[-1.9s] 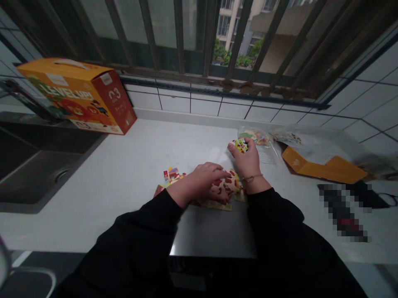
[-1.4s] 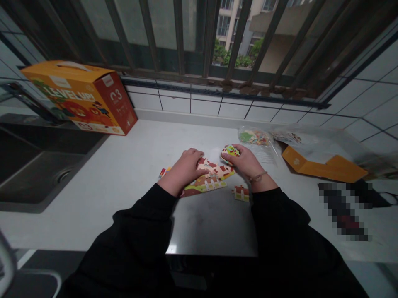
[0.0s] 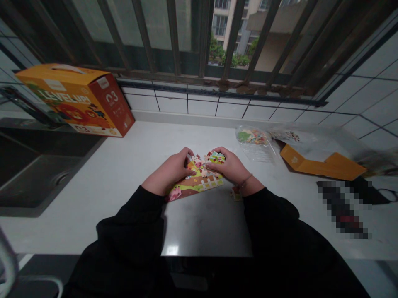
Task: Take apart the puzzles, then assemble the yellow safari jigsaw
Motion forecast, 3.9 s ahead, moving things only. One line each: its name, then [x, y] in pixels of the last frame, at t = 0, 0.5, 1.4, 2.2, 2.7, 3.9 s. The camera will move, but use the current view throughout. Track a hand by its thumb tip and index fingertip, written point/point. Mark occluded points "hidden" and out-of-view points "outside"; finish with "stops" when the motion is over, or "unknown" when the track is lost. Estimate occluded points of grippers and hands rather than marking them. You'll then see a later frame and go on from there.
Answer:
left hand: [192, 173]/[194, 159] [200, 163]/[201, 150] [189, 154]/[193, 152] [199, 163]/[201, 154] [199, 166]/[204, 165] [182, 174]/[180, 163]
right hand: [206, 166]/[211, 156] [208, 160]/[213, 154] [205, 165]/[211, 155] [210, 156]/[211, 152] [212, 155]/[212, 154] [209, 161]/[214, 150]

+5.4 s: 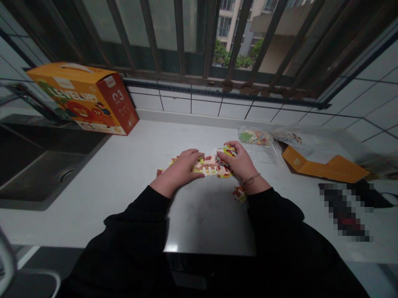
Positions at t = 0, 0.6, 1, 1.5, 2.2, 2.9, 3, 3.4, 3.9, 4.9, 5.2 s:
stack of colorful jigsaw pieces: hidden [215, 160] [218, 157] [213, 161] [206, 167] [204, 168] [204, 168] [212, 158] [220, 153] [210, 163] [210, 163]
partly assembled farm jigsaw: [203, 168] [195, 166] [194, 163] [194, 162] [194, 162] [192, 158] [192, 158] [167, 168] stops
left hand: [202, 174]/[205, 157] [195, 169]/[189, 156] [192, 156]/[189, 153] unknown

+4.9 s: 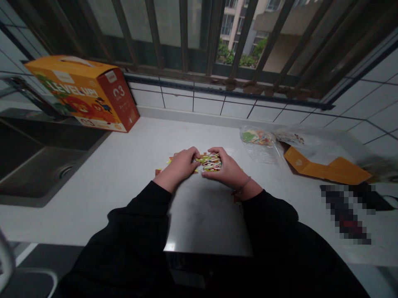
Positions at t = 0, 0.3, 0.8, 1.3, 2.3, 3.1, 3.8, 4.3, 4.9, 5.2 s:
stack of colorful jigsaw pieces: [211, 162] [212, 162] [210, 166] [210, 165] [209, 165] [212, 160] [211, 159] [209, 163] [203, 169] [204, 169]
partly assembled farm jigsaw: [167, 167] [167, 167] [182, 168] [183, 165] [192, 154] [198, 158] hidden hidden hidden hidden
left hand: [198, 164]/[198, 161] [200, 163]/[201, 160] [179, 172]/[175, 160] [185, 159]/[182, 152] [192, 146]/[186, 143] [196, 149]/[199, 148] [198, 153]/[202, 152] [185, 162]/[183, 149] [180, 175]/[177, 166] [185, 161]/[182, 162]
right hand: [202, 176]/[208, 153] [202, 174]/[208, 153] [202, 177]/[203, 160] [201, 178]/[203, 159] [202, 178]/[202, 160] [203, 171]/[205, 155] [201, 170]/[209, 153] [199, 177]/[206, 155] [198, 187]/[197, 164] [198, 186]/[198, 162]

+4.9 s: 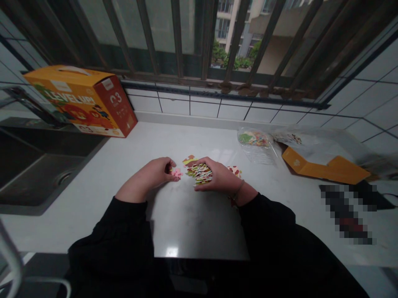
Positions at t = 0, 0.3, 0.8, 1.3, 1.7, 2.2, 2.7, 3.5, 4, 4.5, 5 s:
stack of colorful jigsaw pieces: [200, 172] [201, 173] [201, 172] [200, 172] [208, 162] [230, 145] [233, 146] [218, 163] [210, 164] [208, 165] [210, 169]
left hand: [178, 179]/[175, 170] [182, 165]/[180, 165] [193, 161]/[190, 161] [194, 160]/[193, 166] [190, 150]/[193, 156] [228, 181]/[218, 165] [223, 178]/[222, 167] [206, 166]/[211, 153] [205, 149]/[206, 147] [199, 140]/[205, 147] [200, 140]/[207, 148]
right hand: [196, 190]/[194, 167] [196, 189]/[195, 166] [195, 189]/[195, 166] [194, 188]/[197, 165] [199, 176]/[208, 152] [222, 147]/[233, 140] [225, 146]/[235, 141] [212, 176]/[217, 157] [199, 180]/[207, 152] [198, 180]/[201, 153] [201, 181]/[199, 160]

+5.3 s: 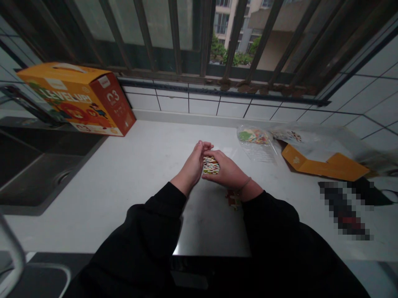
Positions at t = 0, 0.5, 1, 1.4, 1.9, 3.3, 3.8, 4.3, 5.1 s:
stack of colorful jigsaw pieces: [211, 165] [251, 142] [251, 142] [249, 142] [216, 161] [301, 166] hidden hidden [230, 206]
brown and green jigsaw corner piece: [234, 200] [235, 199] [236, 175] [236, 174] [208, 152] hidden hidden hidden hidden
small orange box with white lid: [323, 163] [323, 163] [323, 163] [323, 163] [323, 163] [305, 152] hidden hidden [235, 166]
clear bag of bluish jigsaw pieces: [288, 136] [288, 136] [288, 136] [288, 136] [288, 136] [288, 136] [288, 136] [285, 130] [280, 121]
left hand: [201, 139]/[208, 146] [235, 211]/[233, 190] [235, 186]/[235, 170] [233, 183]/[237, 169] [207, 154]/[210, 146] [211, 150]/[210, 154] [212, 151]/[211, 156] [212, 152]/[212, 156] [213, 148]/[215, 147]
right hand: [204, 174]/[203, 154] [239, 141]/[254, 133] [239, 140]/[254, 134] [237, 141]/[252, 134] [209, 173]/[212, 152] [284, 160]/[301, 149] unknown

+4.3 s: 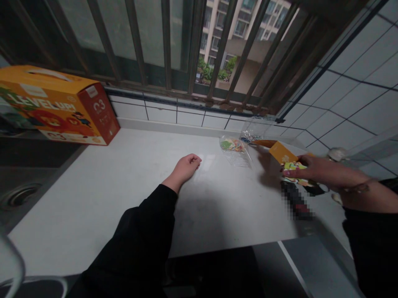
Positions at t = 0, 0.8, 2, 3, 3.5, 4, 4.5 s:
stack of colorful jigsaw pieces: hidden [218, 206] [213, 187] [266, 158] [269, 161] stops
small orange box with white lid: hidden [221, 172] [224, 180] [275, 157] [275, 161] stops
clear bag of yellow and green jigsaw pieces: [234, 147] [234, 147] [234, 147] [234, 147] [234, 146] [206, 157] [198, 161]
left hand: [200, 160]/[200, 164] [201, 157]/[203, 156] [204, 158]/[206, 158] [209, 160]/[209, 166] [197, 154]/[197, 161] [185, 157]/[189, 154] [172, 156]/[174, 155]

